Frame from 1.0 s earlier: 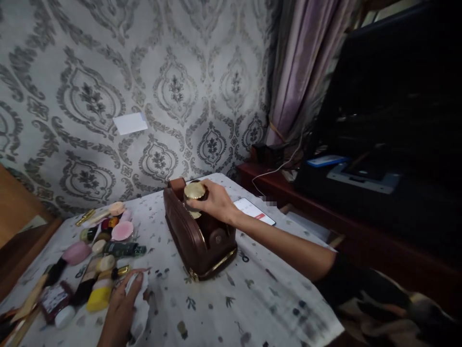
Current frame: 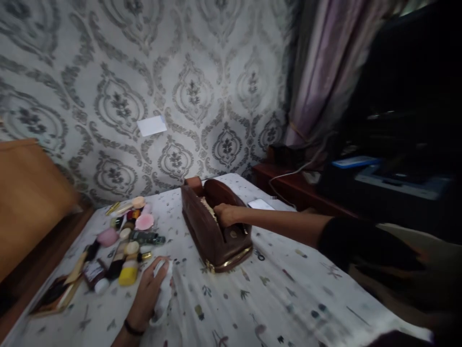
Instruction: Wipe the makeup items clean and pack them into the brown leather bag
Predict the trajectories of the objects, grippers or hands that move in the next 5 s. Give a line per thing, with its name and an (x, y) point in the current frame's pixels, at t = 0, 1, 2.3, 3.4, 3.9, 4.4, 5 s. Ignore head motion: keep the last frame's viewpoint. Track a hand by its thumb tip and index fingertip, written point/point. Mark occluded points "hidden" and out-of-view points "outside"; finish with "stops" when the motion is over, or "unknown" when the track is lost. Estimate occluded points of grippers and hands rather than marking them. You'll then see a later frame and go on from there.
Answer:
white wipe: (132, 284) (69, 283) (107, 245) (146, 241) (160, 276) (152, 294) (145, 294)
round pink compact: (144, 222) (144, 222) (144, 222) (148, 233) (162, 266) (166, 282) (160, 274)
right hand: (221, 227)/(218, 226) (225, 247)/(220, 245) (159, 287)/(152, 289) (168, 251)/(161, 250) (168, 258)/(158, 272) (146, 317)/(154, 289) (167, 259)/(157, 268)

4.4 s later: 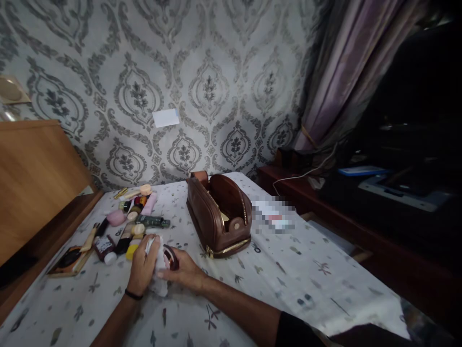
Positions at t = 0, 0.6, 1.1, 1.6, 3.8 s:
white wipe: (158, 266) (151, 267) (164, 252) (173, 249) (154, 260)
round pink compact: (170, 258) (162, 253) (164, 256) (175, 250) (168, 262)
left hand: (159, 238)/(159, 246) (150, 238)/(153, 235) (164, 245)/(165, 230) (179, 259)/(179, 240) (151, 232)/(167, 228)
right hand: (154, 282)/(160, 262) (172, 240)/(163, 246) (170, 246)/(165, 249) (177, 237)/(171, 240) (154, 279)/(160, 247)

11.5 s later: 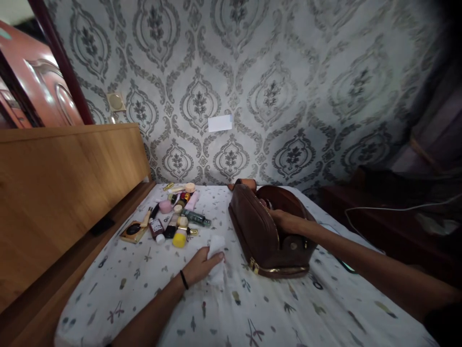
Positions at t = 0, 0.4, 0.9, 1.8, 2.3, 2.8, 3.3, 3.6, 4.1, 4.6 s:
white wipe: (217, 256) (217, 258) (139, 216) (136, 217) (213, 255) (212, 257) (198, 244) (200, 248) (206, 251) (193, 254)
square gold and black compact: (133, 230) (133, 230) (130, 227) (123, 221) (214, 236) (215, 245) (207, 251) (209, 251) (211, 258) (205, 256)
left hand: (224, 252)/(223, 262) (225, 255)/(223, 264) (142, 218)/(135, 209) (143, 220)/(126, 211) (218, 251)/(206, 230) (212, 246)/(205, 231) (195, 235)/(196, 225) (199, 237)/(203, 233) (210, 248)/(211, 238) (198, 232)/(198, 242)
right hand: (265, 217)/(255, 209) (266, 190)/(260, 189) (210, 255)/(204, 258) (209, 257)/(206, 263) (226, 237)/(211, 242) (228, 242)/(212, 247) (215, 256)/(206, 245) (213, 261)/(206, 248) (204, 273)/(206, 264) (213, 275)/(204, 255)

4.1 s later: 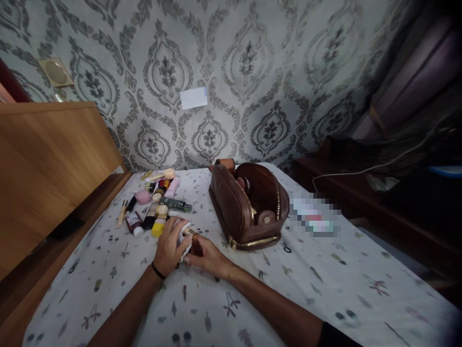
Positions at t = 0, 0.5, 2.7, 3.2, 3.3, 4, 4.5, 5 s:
white wipe: (184, 237) (170, 242) (181, 232) (188, 230) (188, 229) (182, 227) (178, 226) (192, 229)
square gold and black compact: (191, 243) (184, 243) (198, 237) (201, 225) (199, 225) (191, 233) (194, 227) (202, 222)
left hand: (188, 233)/(190, 223) (174, 220)/(177, 230) (184, 217)/(185, 224) (196, 224)/(188, 208) (194, 224)/(189, 212) unknown
right hand: (182, 259)/(186, 249) (188, 262)/(181, 242) (194, 241)/(193, 227) (202, 229)/(200, 221) (201, 230)/(198, 222) (198, 234)/(195, 226) (198, 234)/(199, 223) (203, 227)/(203, 220)

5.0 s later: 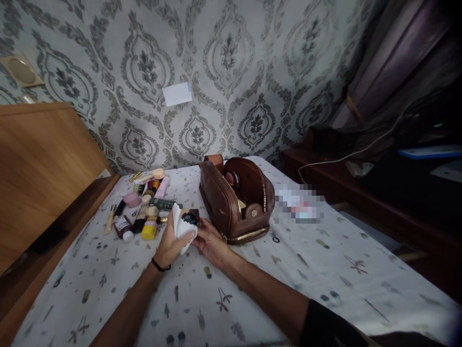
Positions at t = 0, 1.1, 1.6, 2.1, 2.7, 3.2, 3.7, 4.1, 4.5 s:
white wipe: (182, 228) (167, 222) (169, 224) (171, 222) (187, 226) (175, 222) (168, 220) (176, 220) (181, 225)
square gold and black compact: (190, 221) (181, 230) (181, 234) (179, 236) (190, 219) (186, 226) (182, 228) (185, 227) (186, 224)
left hand: (193, 230)/(181, 205) (176, 214)/(178, 211) (171, 213)/(172, 211) (165, 210)/(166, 206) (191, 225)/(177, 206) (176, 215)/(176, 207) (163, 211)/(170, 221) (175, 216)/(172, 206) (181, 221)/(177, 212)
right hand: (191, 226)/(192, 218) (187, 230)/(185, 220) (183, 239)/(186, 226) (187, 233)/(186, 221) (193, 224)/(196, 220) (193, 223)/(194, 229) (186, 233)/(187, 221) (188, 231)/(188, 221) (192, 224)/(188, 225)

